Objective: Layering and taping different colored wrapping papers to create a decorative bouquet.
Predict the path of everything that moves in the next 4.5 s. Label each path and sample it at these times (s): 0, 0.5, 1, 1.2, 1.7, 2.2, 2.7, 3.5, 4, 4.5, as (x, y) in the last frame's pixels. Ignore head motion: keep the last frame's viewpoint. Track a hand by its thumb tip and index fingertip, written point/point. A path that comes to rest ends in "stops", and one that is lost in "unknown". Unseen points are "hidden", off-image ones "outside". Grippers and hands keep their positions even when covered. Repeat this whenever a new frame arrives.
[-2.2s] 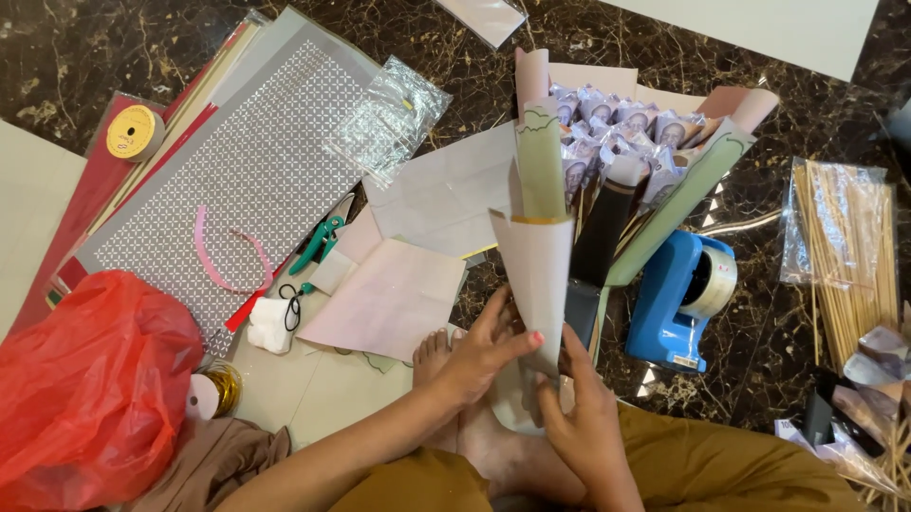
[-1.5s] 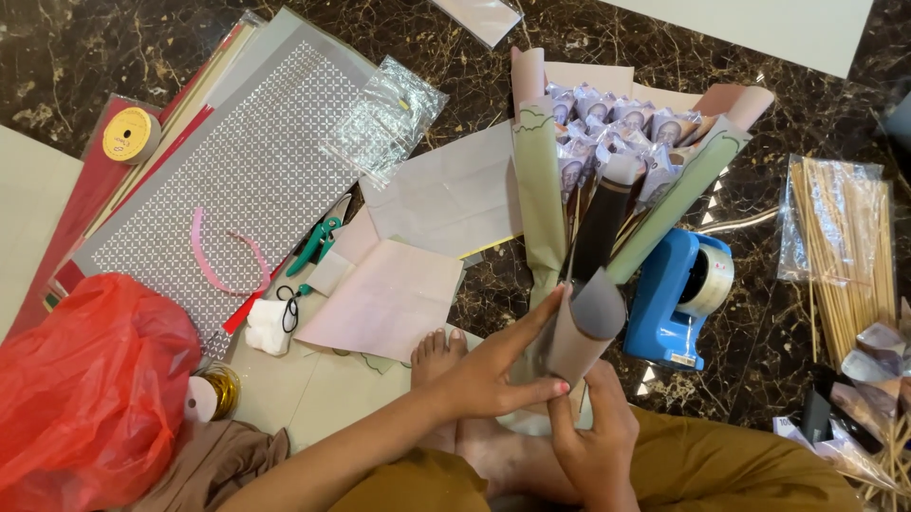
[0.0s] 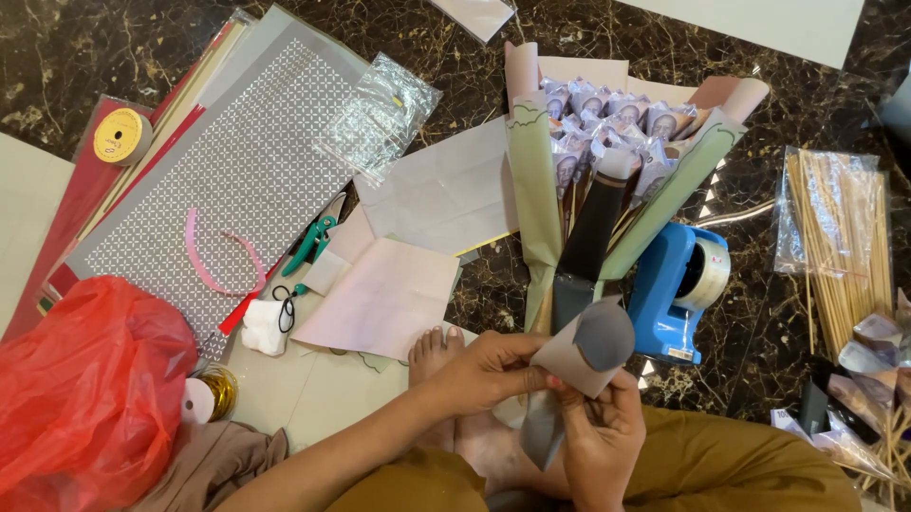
rolled pale grey paper cone with gold edge: (572, 364) (560, 350) (545, 328) (538, 317) (532, 303) (542, 302) (571, 328) (577, 378) (580, 361) (574, 360)
left hand: (551, 384)/(572, 361) (547, 362)/(565, 336) (536, 314)/(550, 297) (531, 302)/(545, 284) (527, 299)/(539, 268) (545, 337)/(552, 301) (551, 361)/(565, 337) (561, 391)/(555, 392) (563, 365)/(569, 345) (561, 361)/(553, 362)
right hand: (559, 389)/(585, 366) (562, 369)/(582, 350) (532, 383)/(552, 340) (527, 395)/(525, 379) (526, 402)/(531, 381) (531, 392)/(539, 375) (579, 364)/(593, 329) (596, 367)/(604, 352) (593, 354)/(606, 336) (590, 354)/(602, 339)

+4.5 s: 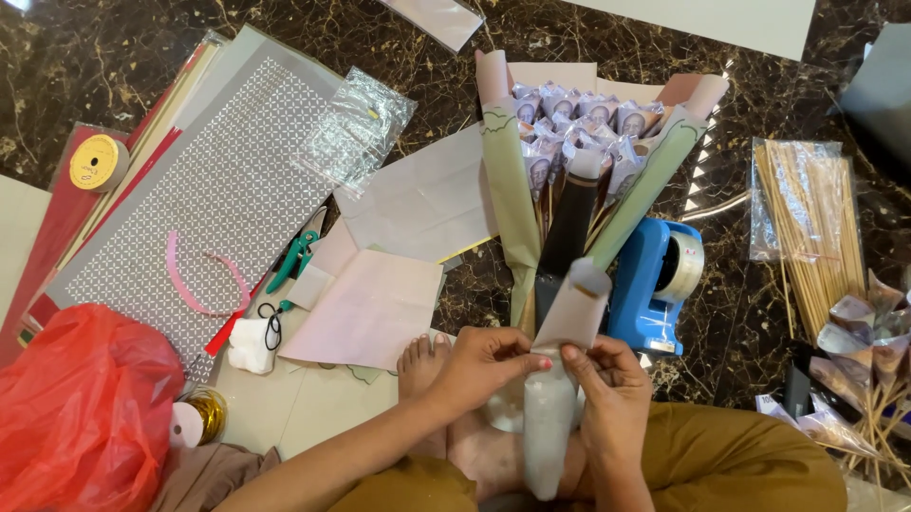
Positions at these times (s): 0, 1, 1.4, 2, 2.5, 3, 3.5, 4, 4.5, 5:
rolled pale grey paper cone with gold edge: (555, 363) (569, 388) (569, 385) (549, 351) (553, 358) (547, 277) (541, 269) (544, 262) stops
left hand: (542, 364)/(535, 366) (549, 394)/(547, 386) (546, 395)/(551, 383) (541, 361)/(533, 349) (538, 332)/(535, 325) (532, 276)/(530, 271) (527, 268)/(531, 260) (525, 265)/(533, 251) (527, 273)/(523, 272) (529, 273)/(527, 274)
right hand: (571, 356)/(582, 340) (632, 320)/(618, 310) (628, 311)/(614, 297) (550, 372)/(557, 341) (555, 341)/(562, 333) (559, 265)/(577, 263) (551, 281)/(552, 270) (553, 274)/(554, 263) (551, 277)/(552, 266) (554, 277)/(557, 272)

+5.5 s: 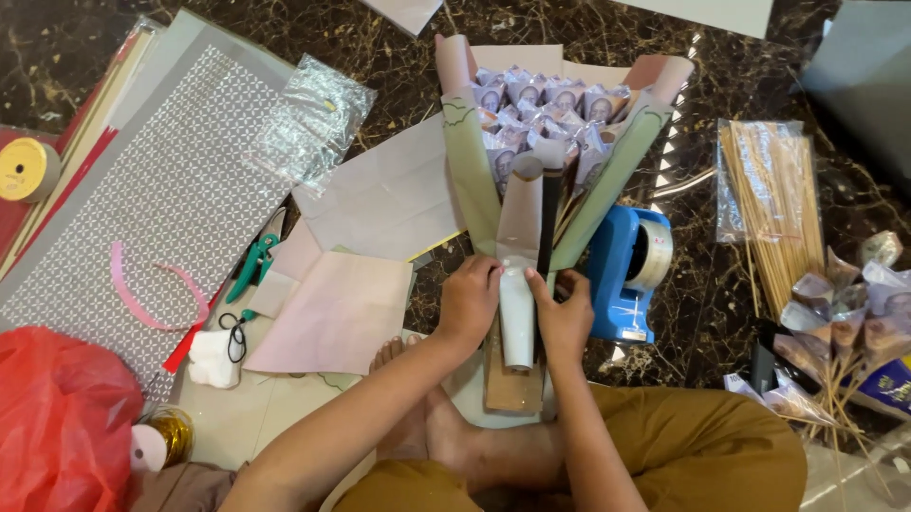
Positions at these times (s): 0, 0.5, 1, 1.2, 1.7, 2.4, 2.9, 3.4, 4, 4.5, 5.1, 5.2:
rolled pale grey paper cone with gold edge: (518, 262) (500, 257) (496, 249) (495, 248) (489, 251) (476, 222) (473, 220) (480, 218) (480, 213) (482, 216) (491, 203) (490, 203)
banknote bouquet wrapped in green and pink paper: (549, 188) (545, 187) (541, 191) (542, 189) (536, 188) (530, 162) (530, 163) (532, 159) (533, 155) (533, 157) (556, 160) (557, 160)
left hand: (500, 270)/(499, 269) (481, 263)/(482, 259) (497, 274)/(483, 269) (506, 268)/(491, 276) (491, 274)/(493, 258) (485, 241)/(481, 242) (489, 245)/(482, 240) (510, 258)/(488, 230) (510, 265)/(494, 225) (509, 270)/(493, 226) (497, 266)/(495, 217) (497, 264)/(495, 214)
right hand: (528, 272)/(563, 277) (512, 267)/(542, 281) (508, 270)/(539, 287) (509, 269)/(538, 285) (508, 266)/(534, 281) (506, 248)/(542, 261) (472, 164)/(495, 140) (505, 126)/(509, 119) (508, 121)/(514, 117) (518, 104)/(528, 78) (700, 154)/(720, 131) (638, 141)/(652, 113)

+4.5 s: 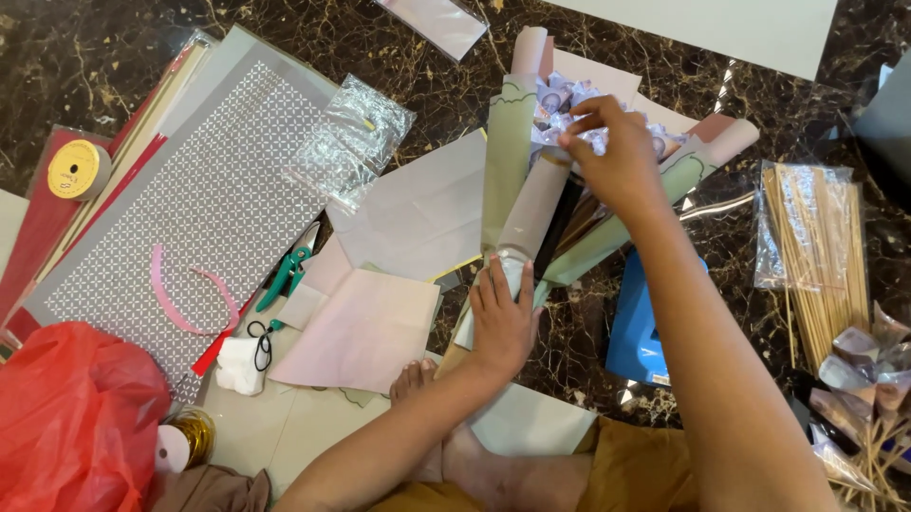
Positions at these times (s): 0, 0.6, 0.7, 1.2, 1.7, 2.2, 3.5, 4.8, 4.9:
rolled pale grey paper cone with gold edge: (515, 249) (526, 237) (526, 237) (524, 233) (523, 234) (522, 240) (530, 232) stops
banknote bouquet wrapped in green and pink paper: (572, 195) (600, 204) (597, 201) (595, 198) (595, 200) (593, 203) (594, 201) (601, 197) (601, 197)
strip of clear tape: hidden hidden hidden hidden hidden hidden (669, 387) (538, 250) (538, 250)
right hand: (564, 146)/(577, 122) (755, 215)/(779, 194) (690, 196)/(707, 169) (584, 167)/(599, 156) (582, 162)/(593, 151) (712, 268)/(730, 254) (668, 396)/(699, 396) (540, 261)/(562, 246) (539, 260)/(565, 244)

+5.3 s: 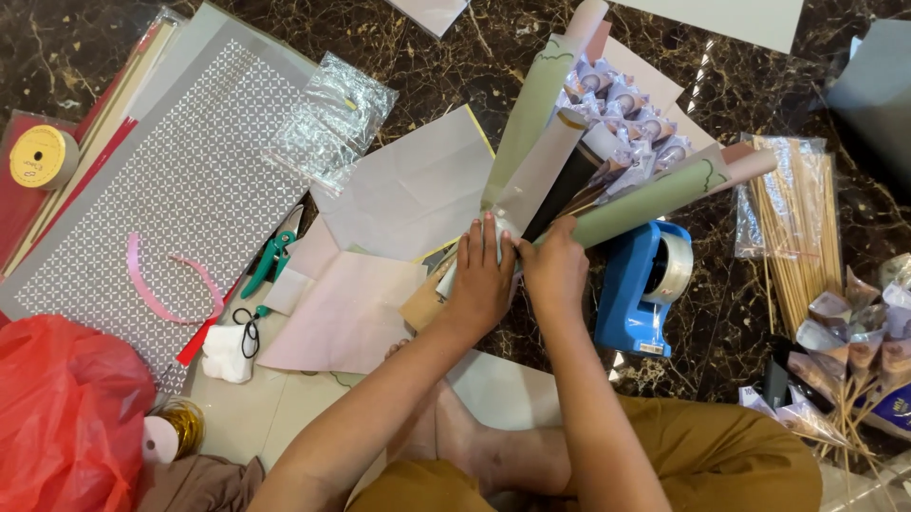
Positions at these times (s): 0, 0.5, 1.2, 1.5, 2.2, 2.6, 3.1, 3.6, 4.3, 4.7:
rolled pale grey paper cone with gold edge: (514, 210) (515, 211) (515, 216) (513, 222) (519, 230) (525, 226) (519, 227) (519, 229) (536, 193) (534, 193)
strip of clear tape: hidden hidden hidden hidden hidden (651, 355) (648, 353) (542, 287) (491, 231) (491, 230)
left hand: (517, 266)/(508, 230) (520, 264)/(509, 234) (532, 273)/(521, 240) (525, 278)/(516, 237) (526, 271)/(519, 244) (512, 272)/(519, 246) (507, 273)/(516, 245) stops
right hand: (520, 245)/(562, 234) (532, 256)/(561, 261) (540, 312)/(565, 309) (676, 345)/(705, 341) (664, 340)/(701, 335) (663, 368)/(689, 366) (657, 364)/(688, 365) (557, 295)/(576, 278) (500, 227)/(506, 209) (503, 224)/(507, 209)

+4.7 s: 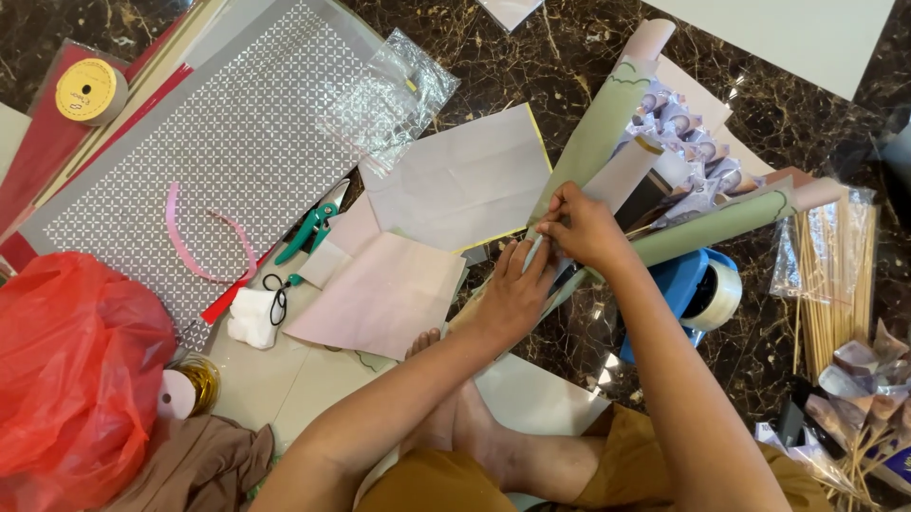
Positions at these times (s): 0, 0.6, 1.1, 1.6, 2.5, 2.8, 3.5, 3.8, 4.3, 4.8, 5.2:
rolled pale grey paper cone with gold edge: (589, 202) (584, 203) (588, 201) (570, 227) (572, 225) (564, 231) (558, 241) (572, 231) stops
pink wrapping paper sheet: (384, 296) (384, 296) (384, 296) (384, 296) (384, 296) (384, 296) (384, 296) (384, 296) (367, 318) (340, 257) (289, 203)
left hand: (546, 275)/(556, 255) (546, 276)/(556, 254) (550, 286)/(556, 256) (549, 281)/(559, 252) (549, 270)/(564, 251) (543, 283)/(567, 254) (527, 331)/(511, 265) (558, 332)/(527, 249) (381, 279)/(389, 268) (271, 204)/(264, 198) (191, 224)/(191, 223)
right hand: (547, 228)/(554, 213) (541, 230)/(547, 215) (541, 213)/(538, 193) (569, 190)/(583, 175) (636, 142)/(652, 148) (673, 145)/(683, 142) (555, 414)/(563, 397) (570, 393)/(576, 379) stops

